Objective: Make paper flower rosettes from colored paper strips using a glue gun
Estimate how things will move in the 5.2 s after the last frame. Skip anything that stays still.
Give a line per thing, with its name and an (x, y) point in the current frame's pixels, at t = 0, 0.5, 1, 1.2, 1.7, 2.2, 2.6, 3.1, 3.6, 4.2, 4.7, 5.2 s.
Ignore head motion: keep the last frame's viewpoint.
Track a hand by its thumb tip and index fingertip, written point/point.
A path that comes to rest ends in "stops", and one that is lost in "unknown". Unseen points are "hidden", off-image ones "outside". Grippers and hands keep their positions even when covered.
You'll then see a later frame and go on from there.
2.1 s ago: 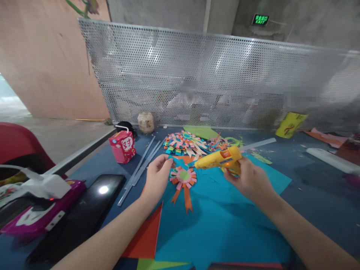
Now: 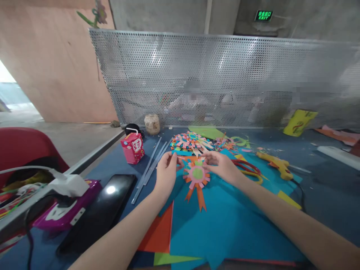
pink and orange paper rosette with green center: (197, 174) (215, 173) (211, 180) (212, 183) (218, 172) (216, 170) (217, 169) stops
blue paper strip: (182, 158) (184, 156) (187, 160) (189, 158) (193, 161) stops
left hand: (178, 152)/(177, 159) (182, 154)/(179, 157) (184, 157)/(180, 158) (186, 157)/(182, 158) (190, 161)/(184, 165) (194, 164)/(188, 168) (195, 164)/(191, 160) (196, 163)/(193, 162) (196, 165)/(195, 164) (199, 166)/(200, 169) (197, 163)/(200, 169) (199, 163)/(202, 163)
right hand: (203, 166)/(202, 157) (212, 159)/(211, 156) (210, 174)/(206, 162) (211, 177)/(206, 166) (219, 166)/(216, 155) (222, 168)/(221, 156) (222, 167)/(222, 155) (222, 167)/(222, 156) stops

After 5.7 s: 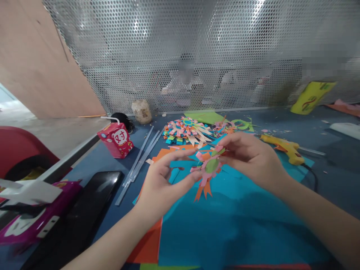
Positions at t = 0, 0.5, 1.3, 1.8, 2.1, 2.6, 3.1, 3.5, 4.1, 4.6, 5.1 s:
pink and orange paper rosette with green center: (210, 165) (211, 165) (212, 166) (210, 167) (211, 166) (215, 157) (207, 169) (207, 169) (206, 169) (208, 159) (206, 154)
blue paper strip: (183, 164) (182, 159) (181, 159) (179, 161) (180, 159) (191, 138) (182, 153) (185, 155) (186, 158) (195, 132) (194, 180)
left hand: (199, 172)/(196, 152) (191, 164)/(186, 142) (195, 169)/(192, 149) (197, 169)/(189, 154) (190, 160)/(188, 152) (179, 152)/(181, 144) (183, 153)/(181, 160) (183, 151)/(181, 161) (186, 152)/(184, 161) (184, 155)/(178, 154) (187, 151)/(195, 169)
right hand: (219, 157)/(220, 149) (219, 158)/(220, 149) (221, 212)/(212, 203) (217, 211)/(208, 203) (218, 211)/(213, 204) (224, 151)/(228, 142) (214, 160)/(216, 153) (214, 160)/(216, 154) (214, 159)/(216, 153) (217, 155)/(216, 140) (225, 167)/(223, 170)

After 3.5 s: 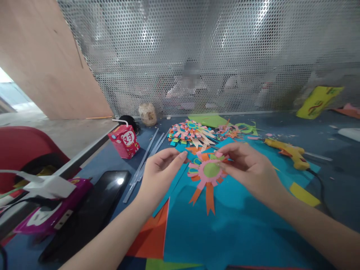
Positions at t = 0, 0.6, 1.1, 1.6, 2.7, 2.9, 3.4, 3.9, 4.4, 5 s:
yellow hot glue gun: (290, 151) (290, 151) (290, 151) (290, 151) (284, 144) (289, 149) (275, 123) (237, 146) (232, 149) (234, 149)
pink and orange paper rosette with green center: (210, 170) (210, 170) (211, 161) (210, 156) (186, 148) (185, 148) (187, 148) (193, 155) stops
blue paper strip: (190, 156) (191, 159) (199, 134) (199, 180) hidden hidden hidden (208, 178) (206, 178) (205, 176)
left hand: (188, 152)/(186, 162) (191, 154)/(189, 162) (189, 156)/(183, 155) (192, 152)/(200, 170) (187, 153)/(183, 158) (186, 154)/(182, 157) (187, 155)/(185, 160) (192, 159)/(189, 167) (193, 159)/(189, 163) (190, 159)/(188, 163)
right hand: (218, 161)/(220, 156) (217, 161)/(219, 156) (220, 157)/(220, 143) (228, 168)/(226, 171) (268, 139)/(287, 150) (272, 144)/(304, 157) (269, 136)/(279, 135) (239, 160)/(246, 149) (237, 162)/(241, 153) (243, 161)/(246, 153)

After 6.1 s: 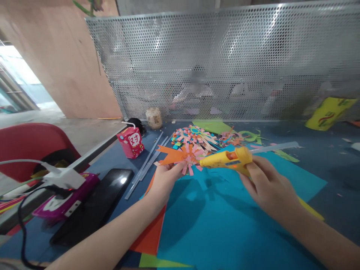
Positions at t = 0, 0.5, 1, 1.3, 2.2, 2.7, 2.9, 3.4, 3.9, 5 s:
yellow hot glue gun: (229, 159) (232, 157) (227, 160) (226, 160) (225, 161) (224, 164) (221, 167) (259, 143) (282, 162) (282, 162)
pink and orange paper rosette with green center: (188, 158) (189, 156) (187, 157) (187, 157) (185, 157) (184, 155) (178, 149) (185, 151) (203, 168) (211, 177)
blue paper strip: hidden hidden hidden hidden hidden hidden hidden (192, 169) (194, 194) (187, 164)
left hand: (187, 162)/(186, 171) (188, 160)/(186, 167) (188, 161)/(184, 171) (188, 162)/(183, 172) (187, 160)/(181, 170) (185, 158)/(181, 169) (179, 154)/(177, 161) (181, 156)/(179, 156) (192, 166)/(196, 171) (190, 169)/(198, 152)
right hand: (243, 170)/(241, 163) (243, 167)/(243, 161) (233, 171)/(240, 162) (237, 170)/(238, 162) (245, 172)/(236, 165) (243, 173)/(237, 168) (241, 175)/(235, 171) (257, 155)/(270, 152) (213, 172)/(206, 163) (219, 178)/(228, 180)

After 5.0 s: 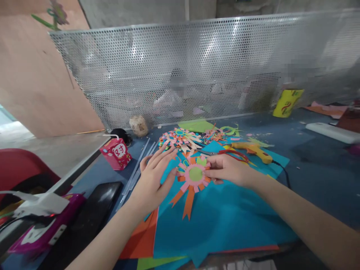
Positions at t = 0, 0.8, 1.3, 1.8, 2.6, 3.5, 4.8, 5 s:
pink and orange paper rosette with green center: (195, 174) (195, 181) (195, 182) (196, 183) (197, 181) (197, 169) (196, 173) (195, 174)
blue paper strip: (172, 166) (178, 164) (180, 168) (180, 173) (179, 168) (181, 174) (183, 179) (182, 179)
left hand: (175, 170)/(181, 153) (183, 167)/(182, 168) (181, 167)/(180, 170) (178, 165)/(178, 169) (177, 165)/(178, 166) (177, 168)/(181, 165) (181, 177)/(179, 166) (180, 176)/(180, 166)
right hand: (201, 173)/(210, 174) (200, 181)/(208, 179) (200, 183)/(208, 181) (201, 180)/(201, 174) (204, 176)/(205, 172) (212, 182)/(205, 183) (211, 194)/(202, 191) (212, 196)/(201, 192)

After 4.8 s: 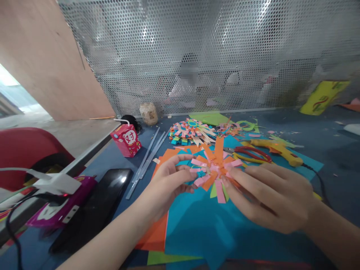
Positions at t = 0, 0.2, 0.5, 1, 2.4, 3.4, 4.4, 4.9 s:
pink and orange paper rosette with green center: (217, 170) (216, 170) (216, 171) (220, 167) (215, 179) (216, 172) (214, 168) (213, 166)
left hand: (200, 172)/(195, 159) (198, 171)/(196, 160) (201, 174)/(196, 159) (182, 152)/(185, 146) (195, 157)/(190, 153) (187, 151)/(188, 154) (198, 173)/(195, 150) (197, 171)/(192, 153)
right hand: (235, 195)/(224, 191) (237, 198)/(224, 192) (237, 198)/(223, 193) (232, 166)/(229, 159) (223, 174)/(225, 170) (225, 161)/(221, 158) (241, 204)/(223, 196) (243, 205)/(224, 193)

